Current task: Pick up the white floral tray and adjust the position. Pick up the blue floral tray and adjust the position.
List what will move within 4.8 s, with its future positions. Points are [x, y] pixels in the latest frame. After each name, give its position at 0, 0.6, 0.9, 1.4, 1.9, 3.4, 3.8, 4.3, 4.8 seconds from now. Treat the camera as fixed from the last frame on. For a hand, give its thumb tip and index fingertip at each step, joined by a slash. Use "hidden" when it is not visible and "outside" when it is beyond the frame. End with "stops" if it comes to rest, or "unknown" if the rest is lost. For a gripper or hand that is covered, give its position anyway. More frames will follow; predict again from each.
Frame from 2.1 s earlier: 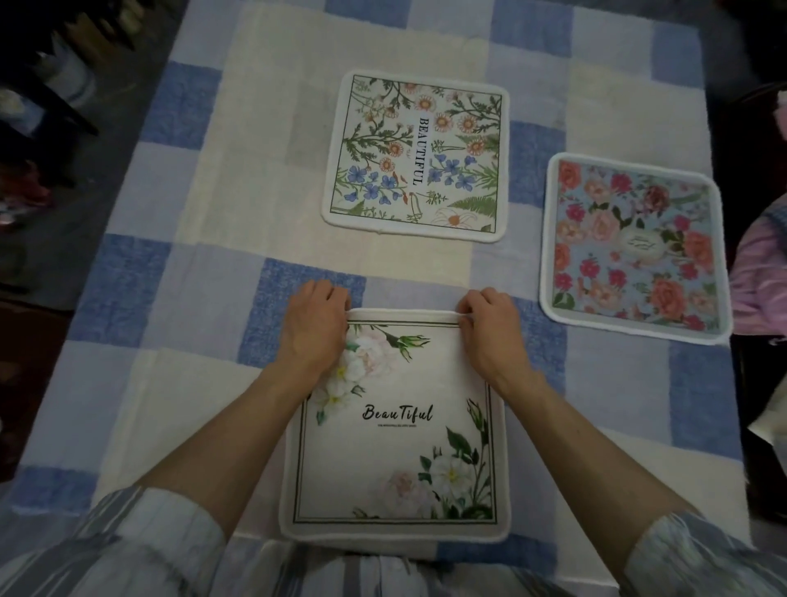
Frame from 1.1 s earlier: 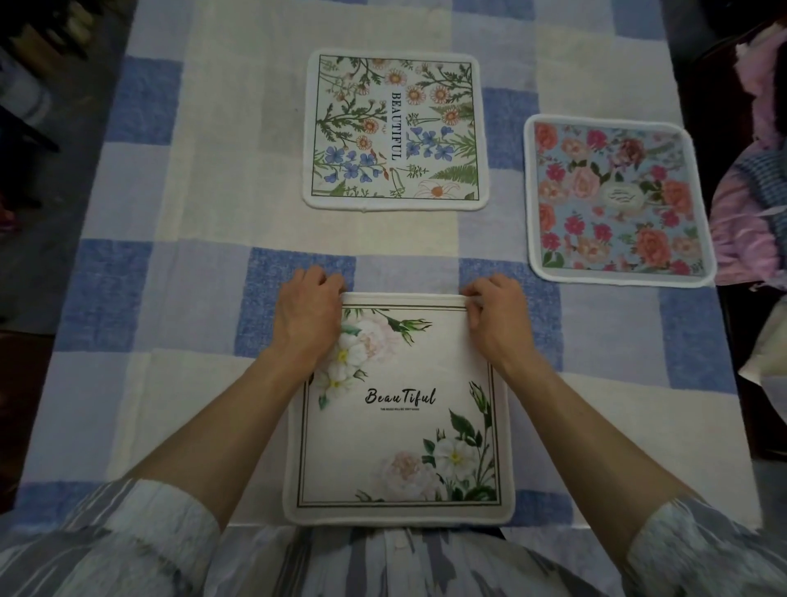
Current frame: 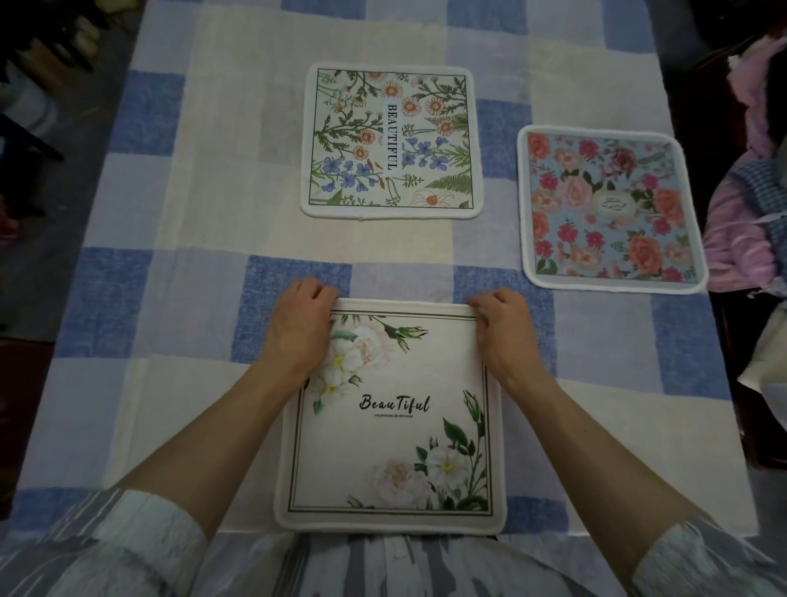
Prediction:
left hand: [317, 316]/[327, 301] [303, 317]/[318, 305] [305, 305]/[317, 295] [325, 331]/[328, 300] [316, 381]/[314, 367] outside outside outside outside
right hand: [482, 310]/[475, 305] [499, 320]/[484, 311] [498, 310]/[482, 306] [461, 340]/[474, 299] [465, 402]/[476, 378] outside outside outside outside

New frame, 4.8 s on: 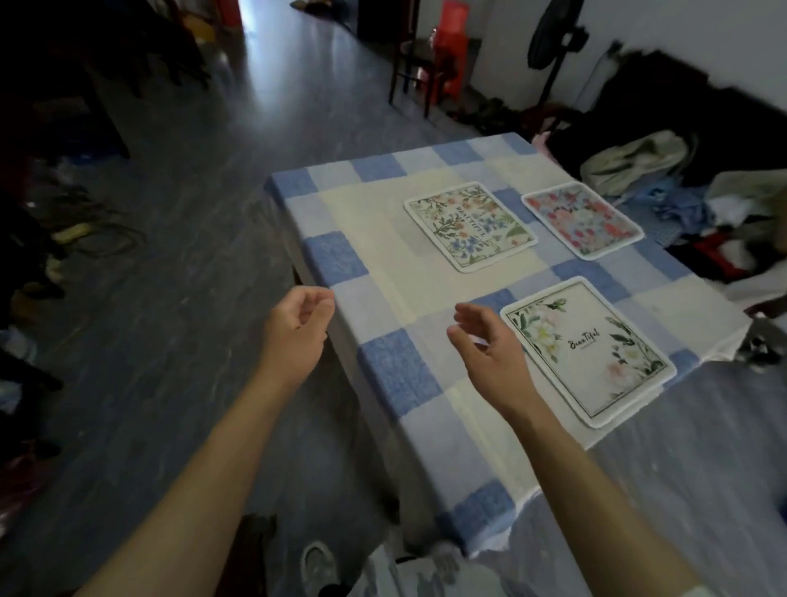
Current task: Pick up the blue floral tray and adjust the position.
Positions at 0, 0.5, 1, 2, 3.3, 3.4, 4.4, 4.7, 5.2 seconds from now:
tray with blue wildflowers and daisies: [469, 224] [469, 224] [469, 224] [469, 224] [469, 224] [471, 224] [463, 208] [446, 215] [408, 246]
left hand: [327, 300]/[332, 295] [419, 231]/[422, 231] [407, 188]/[411, 188] [421, 137]/[422, 137] [455, 174]/[456, 174] [449, 184]/[447, 181] [440, 164]/[446, 160] [424, 168]/[430, 164] [379, 197]/[385, 191]
right hand: [452, 324]/[454, 307] [511, 284]/[517, 272] [484, 239]/[492, 232] [491, 199]/[505, 197] [503, 232]/[516, 237] [496, 244]/[507, 253] [495, 232]/[496, 229] [477, 243]/[476, 237] [447, 277]/[445, 272]

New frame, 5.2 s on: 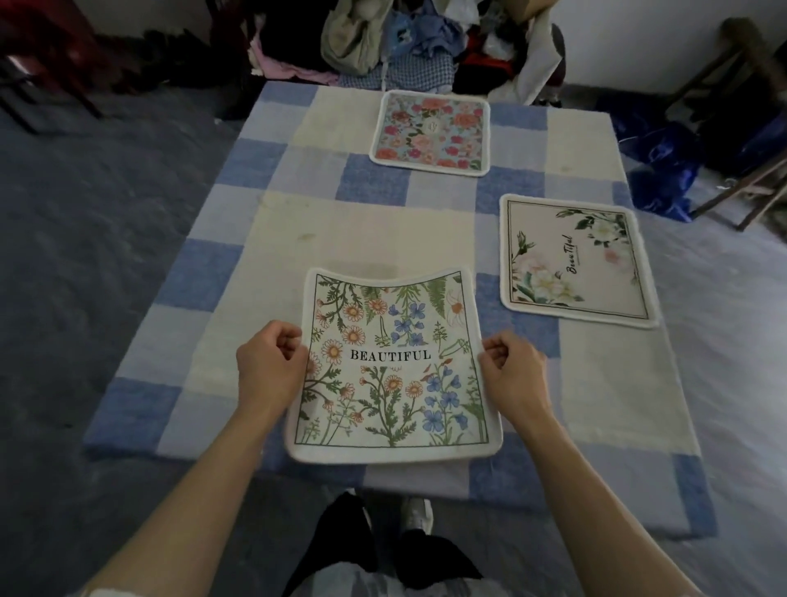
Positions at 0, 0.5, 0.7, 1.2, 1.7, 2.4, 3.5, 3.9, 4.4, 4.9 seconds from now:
left hand: [302, 346]/[303, 334] [306, 335]/[305, 323] [314, 338]/[314, 329] [323, 359]/[316, 350] [314, 349]/[304, 331] [313, 290]/[318, 276] [347, 286]/[353, 263] [345, 279]/[350, 270] [358, 275]/[364, 273] [345, 290]/[353, 275]
right hand: [483, 354]/[481, 354] [475, 337]/[473, 335] [474, 341]/[471, 341] [465, 363]/[475, 348] [471, 357]/[483, 339] [462, 315]/[471, 302] [425, 281]/[425, 270] [432, 273]/[426, 269] [456, 293]/[451, 292] [458, 315]/[467, 300]

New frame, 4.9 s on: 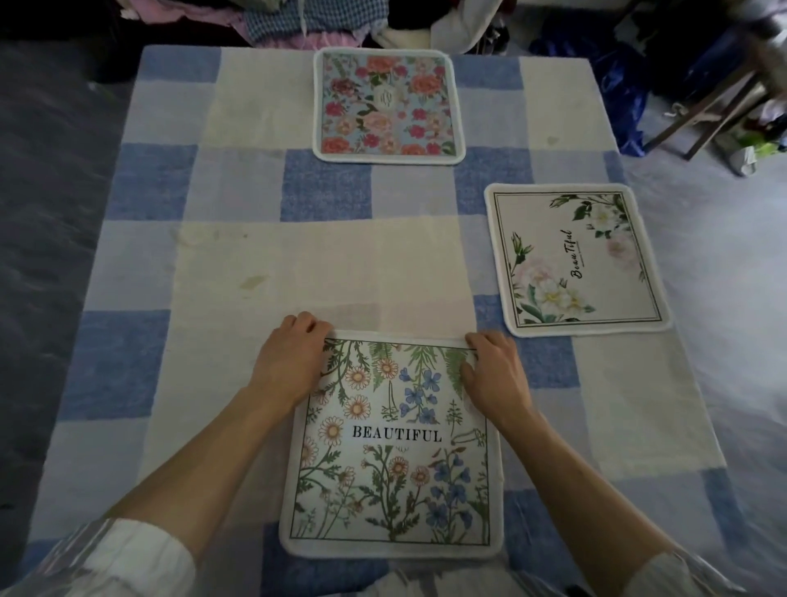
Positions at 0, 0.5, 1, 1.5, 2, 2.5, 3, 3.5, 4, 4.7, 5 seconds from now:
tray with blue wildflowers and daisies: [397, 434] [396, 444] [397, 453] stops
left hand: [321, 352]/[327, 328] [310, 354]/[310, 353] [303, 395]/[320, 357] [306, 382]/[323, 354] [308, 386]/[320, 359] [306, 379]/[317, 363] [321, 368]/[321, 354] [337, 370]/[330, 355] [337, 372]/[331, 354] [319, 408]/[311, 384] [319, 466]/[310, 449]
right hand: [464, 362]/[470, 337] [463, 365]/[471, 338] [455, 365]/[455, 340] [454, 376]/[459, 349] [466, 372]/[464, 349] [477, 368]/[468, 360] [454, 359]/[455, 341] [439, 370]/[448, 342] [440, 371]/[449, 343] [465, 431]/[476, 406] [479, 449]/[482, 427]

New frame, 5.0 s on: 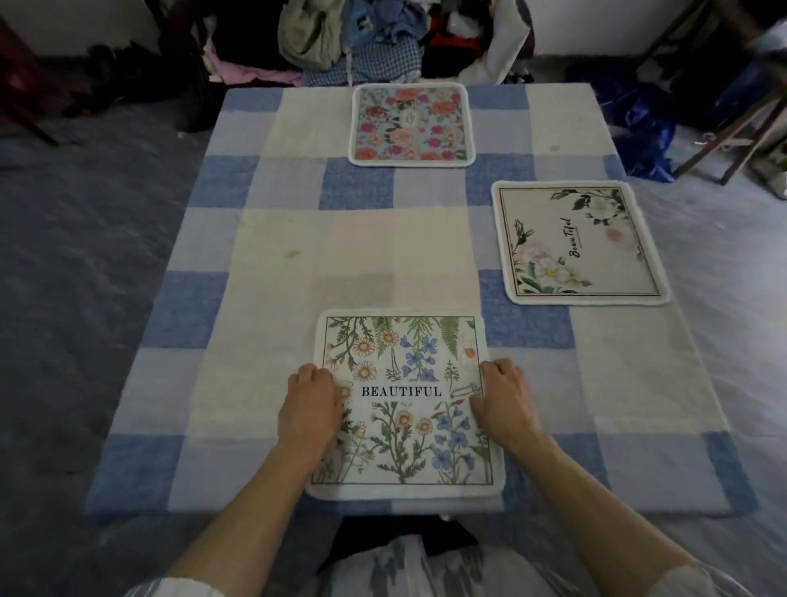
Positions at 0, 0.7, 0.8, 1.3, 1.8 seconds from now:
left hand: [335, 394]/[330, 381] [331, 415]/[326, 411] [333, 418]/[328, 416] stops
right hand: [476, 392]/[480, 375] [476, 419]/[487, 404] [478, 417]/[489, 406] [476, 428]/[486, 414] [476, 429]/[488, 412]

